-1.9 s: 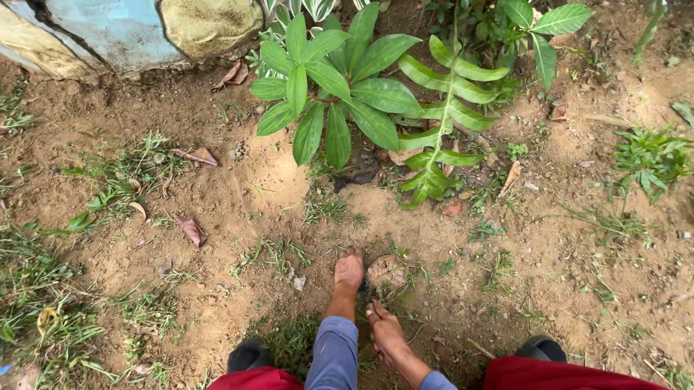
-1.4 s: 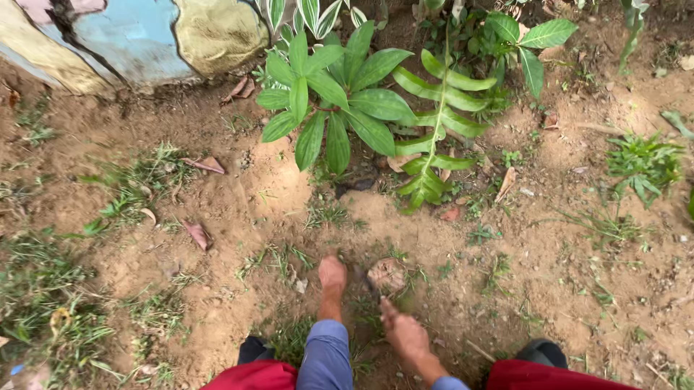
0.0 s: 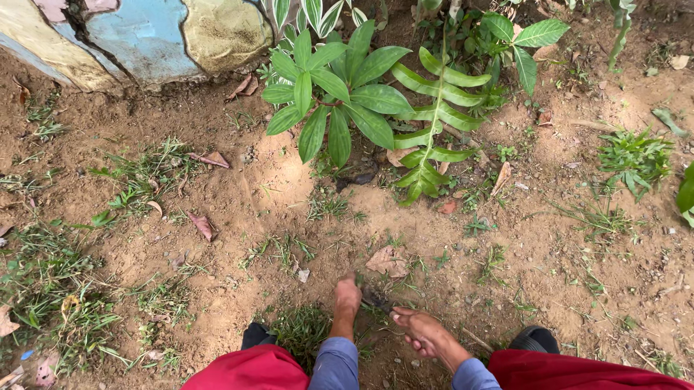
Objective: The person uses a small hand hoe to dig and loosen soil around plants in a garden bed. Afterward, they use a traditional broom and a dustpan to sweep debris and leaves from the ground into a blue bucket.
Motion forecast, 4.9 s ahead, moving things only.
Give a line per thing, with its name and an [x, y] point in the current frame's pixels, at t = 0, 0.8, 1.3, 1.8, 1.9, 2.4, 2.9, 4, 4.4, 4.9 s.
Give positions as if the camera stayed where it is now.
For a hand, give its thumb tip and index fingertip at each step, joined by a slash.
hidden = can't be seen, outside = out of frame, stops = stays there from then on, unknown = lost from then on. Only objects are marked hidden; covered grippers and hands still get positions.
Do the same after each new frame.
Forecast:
small hand hoe with dark blade and wooden handle: [383, 305] [417, 272] [403, 282] [403, 281] [399, 281] [392, 280] [401, 278] [410, 277] [410, 285] [414, 279]
small tuft of green weeds: hidden [355, 243] [364, 247] [381, 252] [384, 250] [373, 246] [380, 240] [386, 242] [396, 251] [397, 241]
left hand: [352, 284]/[357, 281] [363, 246]/[359, 234] [365, 253]/[357, 249] [381, 260]/[373, 246] [376, 261]/[376, 243] [372, 247]/[371, 242] [384, 241]/[380, 227] [384, 245]/[381, 229] [402, 253]/[393, 239] [393, 247]/[391, 236]
right hand: [398, 316]/[395, 309] [428, 289]/[427, 278] [411, 296]/[411, 285] [412, 298]/[413, 286] [409, 300]/[410, 289] [401, 302]/[399, 294] [408, 304]/[410, 292] [414, 305]/[418, 291] [418, 303]/[418, 296] [419, 299]/[422, 290]

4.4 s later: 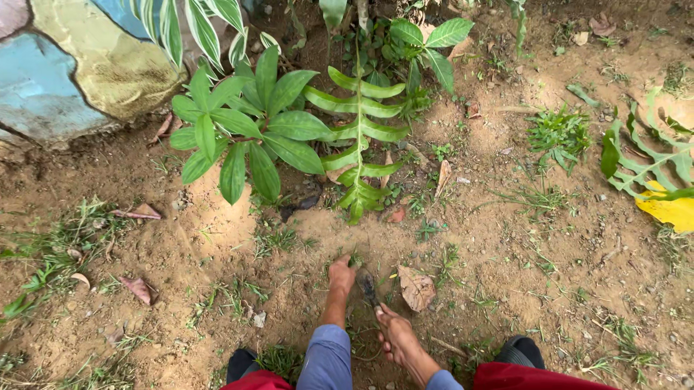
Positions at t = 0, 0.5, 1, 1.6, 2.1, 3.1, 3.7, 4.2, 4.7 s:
small hand hoe with dark blade and wooden handle: [371, 295] [374, 288] [370, 288] [327, 308] [362, 300] [343, 287] [341, 287] [320, 294] [311, 298]
small tuft of green weeds: [355, 260] [355, 249] [331, 262] [270, 286] hidden hidden hidden hidden hidden
left hand: [361, 261]/[350, 248] [352, 256]/[349, 245] [330, 269]/[326, 262] [278, 290]/[269, 280] [316, 276]/[304, 267] [327, 271]/[322, 260] [311, 267]/[310, 258] [289, 285]/[288, 288] [290, 264]/[289, 262]
right hand: [381, 313]/[382, 303] [381, 309]/[384, 297] [379, 317]/[380, 295] [345, 327]/[340, 305] [377, 315]/[377, 303] [358, 302]/[360, 295] [361, 307]/[358, 295] [339, 307]/[341, 298] [322, 312]/[327, 304]

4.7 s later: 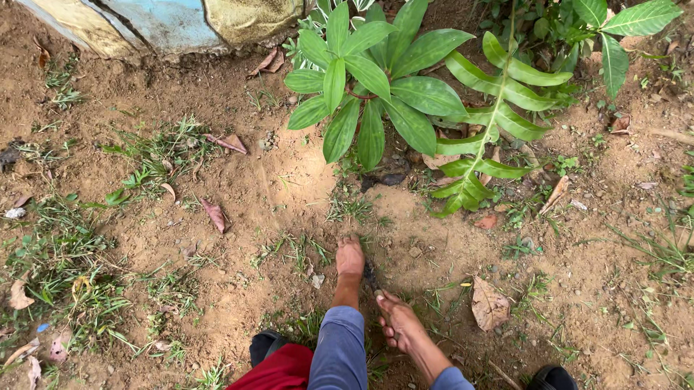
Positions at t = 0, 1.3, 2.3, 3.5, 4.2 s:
small hand hoe with dark blade and wooden handle: [372, 281] [360, 244] [349, 221] [360, 249] [364, 255]
left hand: [354, 240]/[354, 237] [264, 224]/[246, 219] [326, 221]/[326, 217] [335, 219]/[333, 216] [352, 231]/[369, 220]
right hand: [381, 299]/[384, 291] [362, 267]/[368, 248] [357, 246]/[354, 223] [363, 265]/[367, 257] [362, 267]/[365, 259]

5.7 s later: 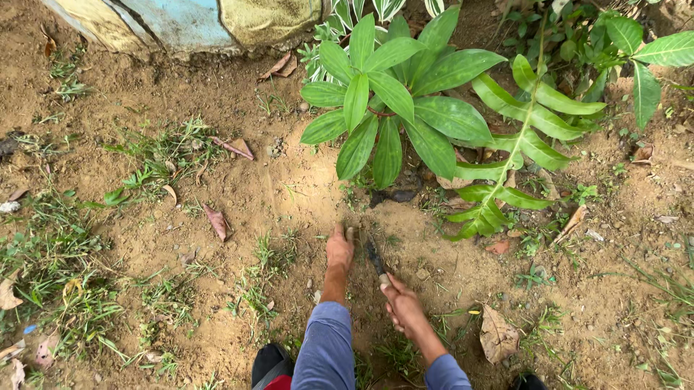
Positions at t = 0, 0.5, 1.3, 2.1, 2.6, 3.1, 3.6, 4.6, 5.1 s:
small hand hoe with dark blade and wooden handle: [378, 265] [383, 265] [359, 275] [381, 288] [375, 284] [366, 287] [374, 273] [390, 273] [392, 280]
left hand: [348, 230]/[347, 229] [366, 237]/[370, 226] [327, 243]/[317, 246] [337, 266]/[334, 263] [359, 251]/[343, 244] [353, 247]/[353, 245] [349, 242]/[344, 238] [370, 239]/[366, 232] [379, 242]/[387, 228]
right hand: [385, 288]/[389, 276] [393, 282]/[393, 274] [370, 297]/[372, 274] [390, 302]/[386, 295] [384, 299]/[382, 294] [372, 303]/[376, 294] [383, 297]/[387, 282] [395, 290]/[392, 291] [396, 296]/[394, 291]

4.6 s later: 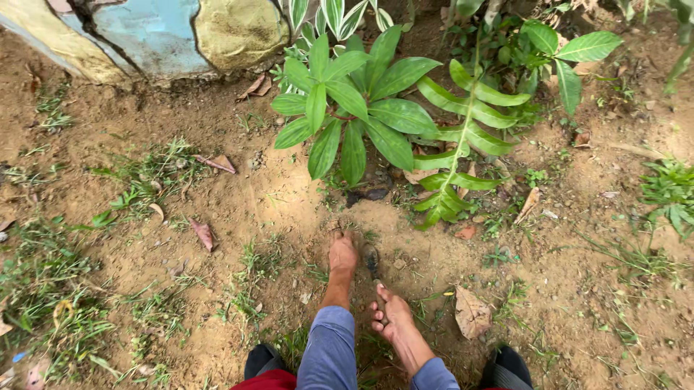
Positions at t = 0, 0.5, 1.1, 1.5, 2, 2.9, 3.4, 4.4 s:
small hand hoe with dark blade and wooden handle: [375, 271] [377, 276] [378, 276] [348, 291] [406, 275] [404, 267] [407, 274] [377, 256]
left hand: [355, 242]/[351, 235] [364, 244]/[370, 231] [360, 235]/[357, 232] [343, 230]/[338, 232] [356, 257]/[347, 244] [394, 251]/[398, 246] [398, 238]/[395, 237] [342, 216]/[339, 218]
right hand: [381, 286]/[378, 287] [382, 291]/[380, 287] [380, 302]/[386, 287] [350, 312]/[358, 290] [402, 299]/[408, 285] [404, 272]/[403, 276] [409, 291]/[410, 285] [383, 275]/[382, 272]

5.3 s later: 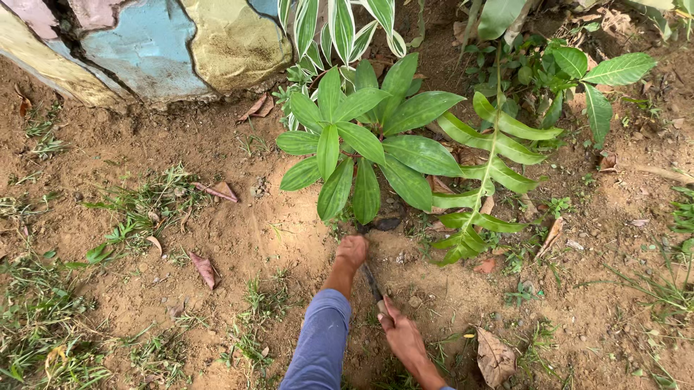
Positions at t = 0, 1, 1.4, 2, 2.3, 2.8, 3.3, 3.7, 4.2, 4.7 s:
small hand hoe with dark blade and wooden handle: [374, 288] [390, 282] [389, 280] [385, 272] [382, 273] [380, 276] [366, 274] [362, 271] [406, 254] [374, 270]
left hand: [353, 243]/[353, 250] [374, 230]/[372, 240] [369, 248]/[369, 248] [357, 242]/[360, 239] [362, 242]/[364, 243] [357, 235]/[352, 241] [322, 232]/[324, 235] [333, 237]/[333, 238] [369, 251]/[365, 258] [341, 248]/[344, 239]
right hand: [385, 316]/[382, 299] [400, 303]/[396, 298] [396, 306]/[400, 292] [394, 291]/[392, 286] [389, 289]/[388, 283] [387, 300]/[392, 280] [377, 301]/[377, 286] [378, 295]/[379, 279] [412, 278]/[411, 268] [381, 294]/[383, 277]

